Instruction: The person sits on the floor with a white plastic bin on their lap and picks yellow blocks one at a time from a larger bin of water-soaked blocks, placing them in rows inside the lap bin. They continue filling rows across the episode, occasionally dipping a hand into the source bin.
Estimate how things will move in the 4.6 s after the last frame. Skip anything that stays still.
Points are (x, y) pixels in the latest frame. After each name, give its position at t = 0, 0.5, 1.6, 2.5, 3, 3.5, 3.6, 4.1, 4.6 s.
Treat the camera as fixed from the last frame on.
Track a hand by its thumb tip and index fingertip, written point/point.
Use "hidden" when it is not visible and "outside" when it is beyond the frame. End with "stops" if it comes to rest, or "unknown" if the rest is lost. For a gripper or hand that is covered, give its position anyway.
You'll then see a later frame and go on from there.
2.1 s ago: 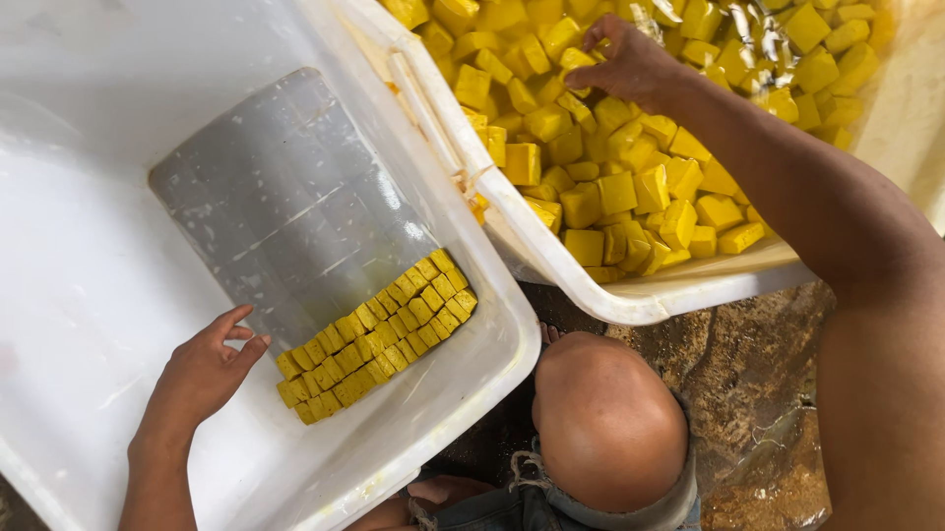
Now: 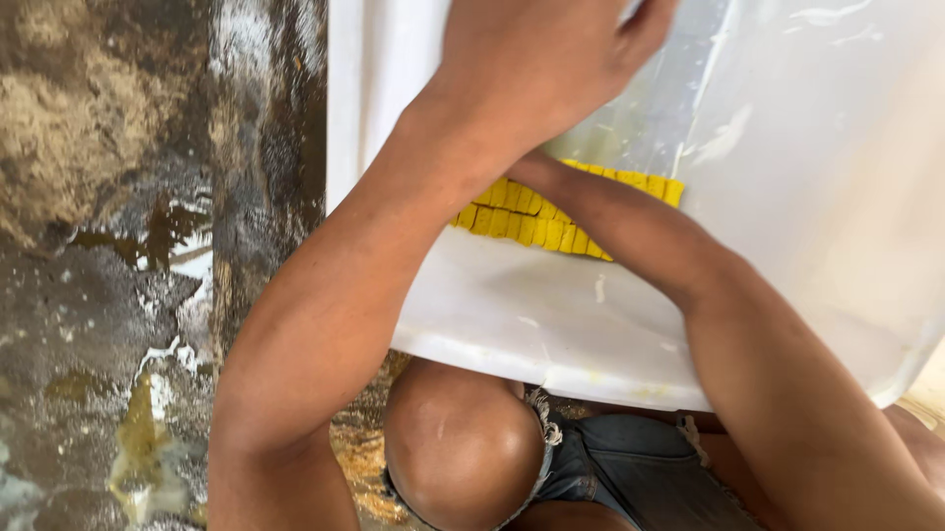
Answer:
left hand: outside/(623, 4) (615, 36)/outside (657, 245)/(672, 207) (622, 242)/(633, 203) (612, 244)/(622, 197) (611, 245)/(622, 197) (607, 247)/(618, 199) (610, 254)/(625, 202) (621, 260)/(633, 206)
right hand: (427, 144)/(418, 114) (428, 140)/(422, 116) outside outside outside outside outside outside (932, 340)/outside

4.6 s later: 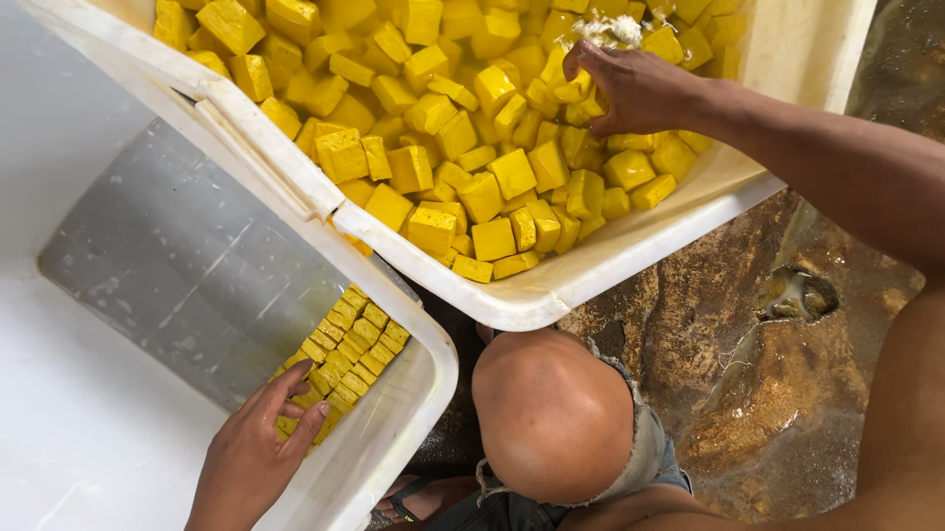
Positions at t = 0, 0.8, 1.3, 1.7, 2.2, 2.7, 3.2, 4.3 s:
handful of yellow blocks: (577, 89) (500, 167) (501, 89) (274, 275) (349, 267) (364, 258) (360, 264) hidden
left hand: (325, 405)/(303, 361) (317, 408)/(294, 366) (262, 413)/(232, 369) (194, 424)/(170, 385) (211, 408)/(176, 385) (242, 422)/(197, 403) (246, 430)/(201, 404) (255, 455)/(233, 407)
right hand: (590, 131)/(574, 67) (531, 205)/(489, 158) (503, 143)/(472, 45) (303, 330)/(240, 285) (317, 295)/(305, 306) (350, 276)/(329, 299) (346, 292)/(308, 298) (237, 351)/(200, 360)

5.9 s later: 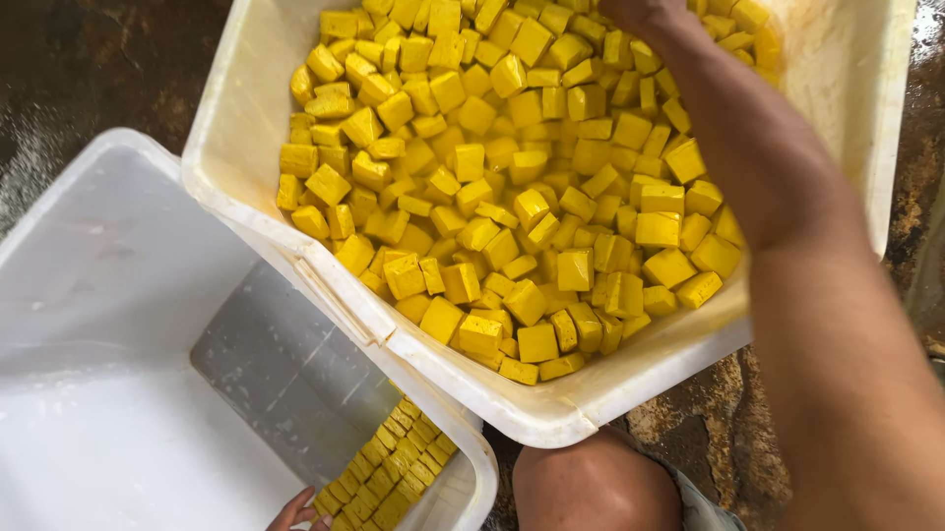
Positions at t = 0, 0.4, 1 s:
left hand: (344, 490)/(315, 460) (342, 501)/(315, 481) (332, 500)/(309, 477)

